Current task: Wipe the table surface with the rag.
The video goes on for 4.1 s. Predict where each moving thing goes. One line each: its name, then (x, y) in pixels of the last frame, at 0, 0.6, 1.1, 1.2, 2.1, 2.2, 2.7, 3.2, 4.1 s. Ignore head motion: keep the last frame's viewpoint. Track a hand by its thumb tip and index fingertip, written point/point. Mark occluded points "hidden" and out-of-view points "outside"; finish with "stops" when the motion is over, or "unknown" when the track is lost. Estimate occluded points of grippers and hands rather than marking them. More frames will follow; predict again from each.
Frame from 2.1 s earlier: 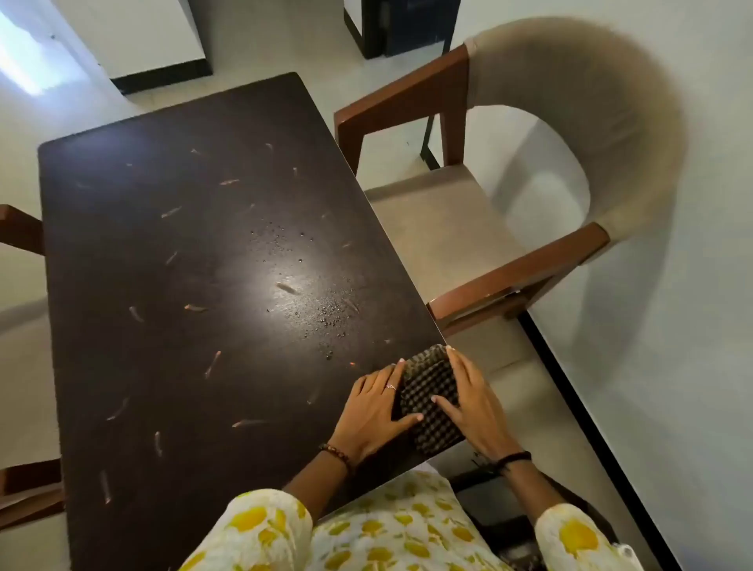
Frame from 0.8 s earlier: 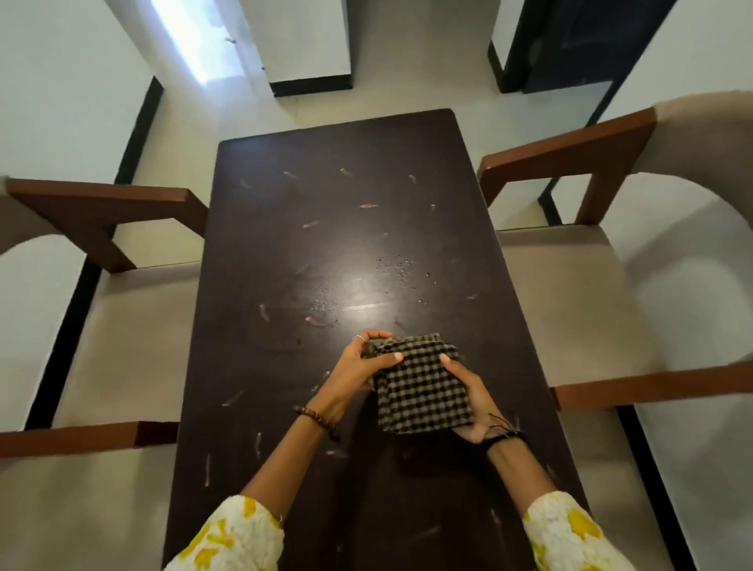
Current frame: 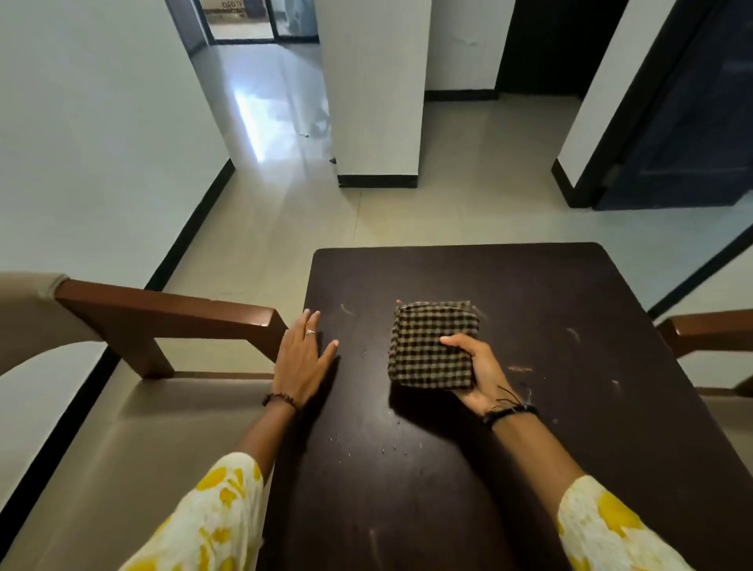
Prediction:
brown checkered rag: (433, 345) (348, 284) (332, 274) (330, 267) (399, 261) (386, 268) (442, 262) (547, 262) (565, 257)
left hand: (336, 339)/(313, 310) (315, 307)/(297, 288) (325, 308)/(297, 285) (327, 308)/(298, 284) (334, 310)/(310, 287) (332, 310)/(310, 286) (451, 333)/(427, 296) (459, 333)/(434, 299) (461, 333)/(435, 300)
right hand: (438, 341)/(426, 331) (328, 284)/(332, 270) (308, 284)/(305, 259) (306, 276)/(303, 252) (374, 264)/(382, 241) (362, 271)/(367, 247) (421, 264)/(422, 243) (522, 261)/(528, 241) (546, 258)/(545, 238)

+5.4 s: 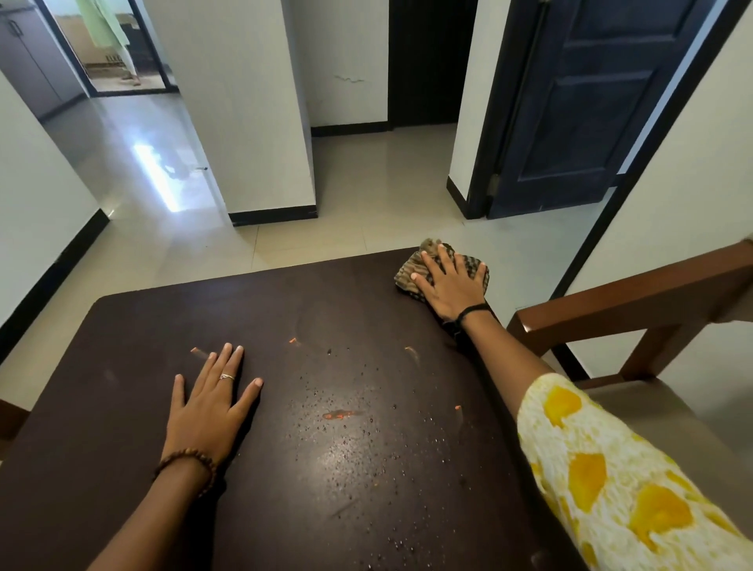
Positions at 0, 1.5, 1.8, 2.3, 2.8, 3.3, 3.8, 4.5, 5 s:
brown checkered rag: (441, 273) (258, 335) (215, 347) (211, 334) (76, 374) (104, 395) (289, 354) (458, 322) (488, 348)
left hand: (259, 374)/(235, 340) (64, 501)/(54, 458) (52, 508)/(44, 460) (54, 502)/(4, 468) outside (52, 498)/outside (307, 499)/(284, 419) (348, 492)/(318, 427) (352, 505)/(319, 427)
right hand: (415, 273)/(426, 250) (222, 342)/(235, 310) (178, 365)/(184, 328) (174, 346)/(184, 311) (26, 402)/(31, 363) (90, 428)/(57, 402) (280, 378)/(253, 349) (448, 343)/(425, 304) (458, 368)/(451, 325)

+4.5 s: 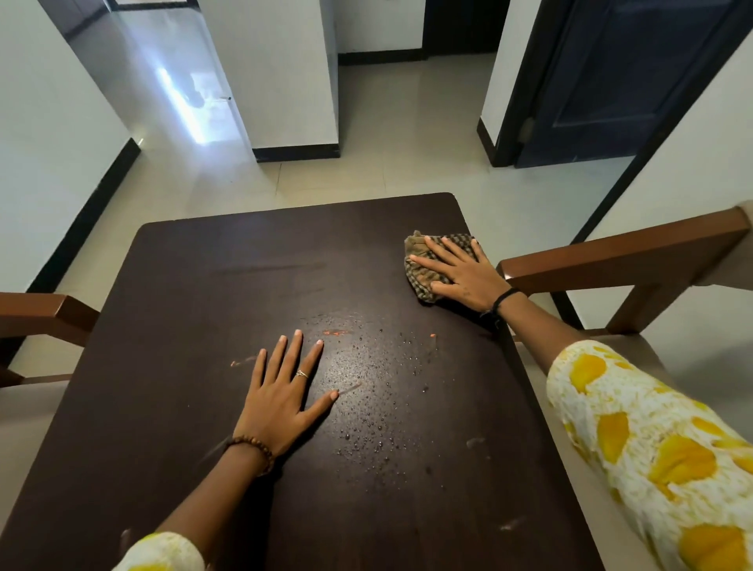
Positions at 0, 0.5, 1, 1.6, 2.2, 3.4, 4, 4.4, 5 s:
brown checkered rag: (442, 266) (465, 289) (468, 308) (429, 326) (238, 344) (178, 343) (101, 358) (106, 369) (90, 382)
left hand: (335, 386)/(317, 339) (336, 392)/(317, 339) (334, 391)/(315, 337) (143, 436)/(120, 390) (141, 438)/(123, 399) (66, 451)/(60, 415) (47, 456)/(7, 418) (55, 454)/(15, 416) (56, 455)/(9, 421)
right hand: (430, 283)/(417, 249) (436, 304)/(437, 268) (434, 316)/(445, 283) (393, 337)/(407, 300) (200, 364)/(205, 325) (134, 366)/(162, 323) (74, 380)/(62, 354) (87, 391)/(87, 371) (51, 413)/(47, 388)

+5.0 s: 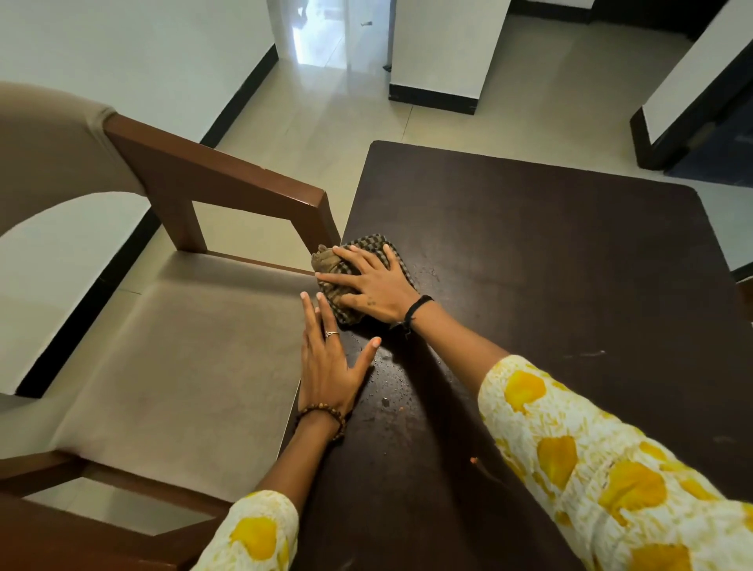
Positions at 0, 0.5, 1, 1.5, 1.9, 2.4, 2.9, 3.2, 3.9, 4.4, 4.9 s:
brown checkered rag: (360, 278) (420, 281) (612, 315) (551, 312) (669, 329) (737, 359) (746, 349) outside outside (752, 428) (549, 380)
left hand: (378, 333)/(321, 291) (388, 343)/(347, 298) (543, 409)/(496, 357) (547, 411)/(502, 353) (629, 433)/(581, 373) (688, 471)/(643, 409) (696, 473)/(656, 409) (695, 472)/(654, 410) (697, 484)/(655, 411) (511, 452)/(481, 393) (508, 454)/(471, 383)
right hand: (338, 294)/(319, 271) (399, 297)/(381, 272) (599, 329)/(562, 293) (520, 325)/(504, 293) (648, 344)/(614, 306) (697, 365)/(677, 320) (724, 354)/(692, 311) (727, 397)/(719, 352) (712, 409)/(727, 363) (691, 409)/(730, 379) (504, 388)/(522, 340)

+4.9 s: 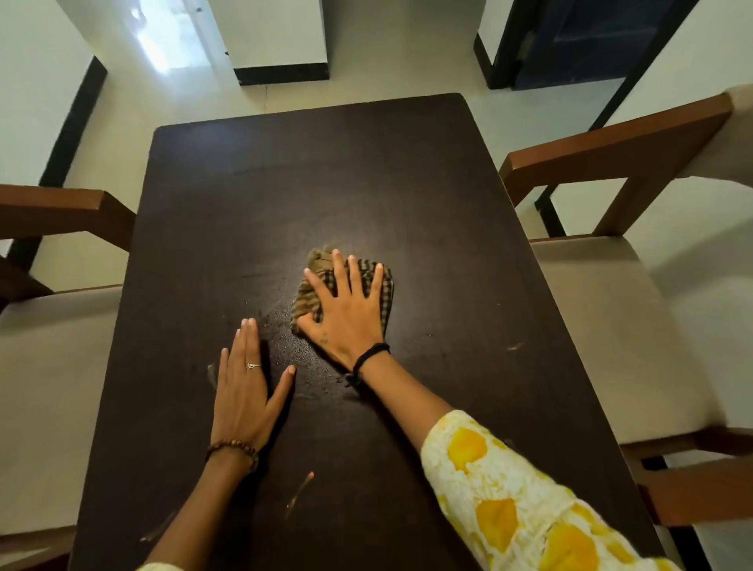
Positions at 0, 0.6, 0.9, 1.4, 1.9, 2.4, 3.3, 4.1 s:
brown checkered rag: (342, 293) (453, 281) (308, 289) (216, 299) (183, 289) (148, 330) (185, 326) (458, 278)
left hand: (296, 364)/(252, 317) (176, 388)/(137, 359) (159, 397)/(129, 368) (155, 399)/(124, 368) (144, 394)/(113, 365) (123, 395)/(65, 368) (152, 397)/(98, 364) (464, 416)/(426, 356)
right hand: (300, 313)/(310, 267) (412, 293)/(430, 255) (262, 309)/(285, 267) (177, 324)/(177, 282) (136, 307)/(152, 269) (108, 369)/(106, 325) (156, 363)/(137, 321) (439, 308)/(416, 266)

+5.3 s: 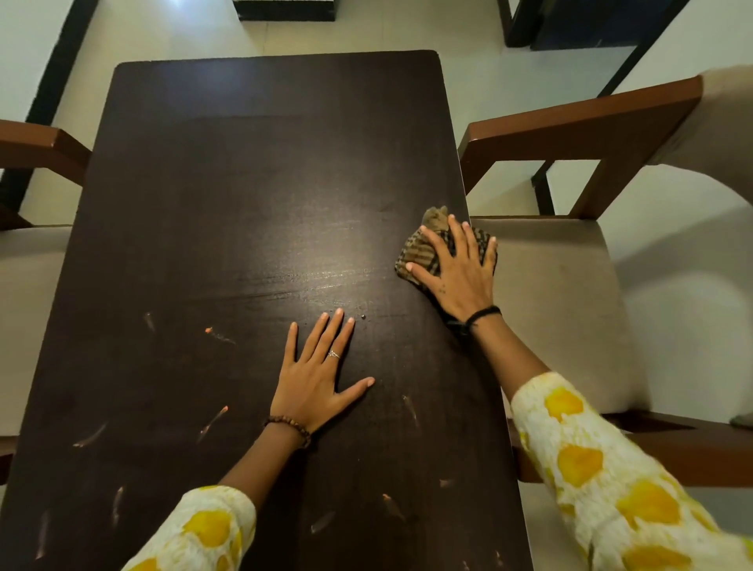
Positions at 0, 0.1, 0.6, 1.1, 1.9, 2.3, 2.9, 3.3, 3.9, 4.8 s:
brown checkered rag: (446, 253) (445, 255) (428, 307) (232, 314) (163, 308) (122, 321) (78, 303) (97, 330) (104, 324) (377, 325)
left hand: (372, 375)/(348, 320) (371, 376)/(349, 319) (307, 369)/(285, 319) (165, 395)/(140, 352) (105, 408)/(59, 371) (99, 406)/(37, 370) (101, 408)/(28, 370) (103, 408)/(20, 373) (104, 405)/(35, 371) (356, 461)/(327, 405)
right hand: (410, 264)/(426, 227) (410, 269)/(425, 230) (386, 326)/(406, 281) (194, 344)/(199, 295) (122, 335)/(136, 290) (90, 350)/(89, 310) (43, 327)/(35, 294) (78, 359)/(69, 329) (81, 355)/(68, 328) (360, 351)/(346, 316)

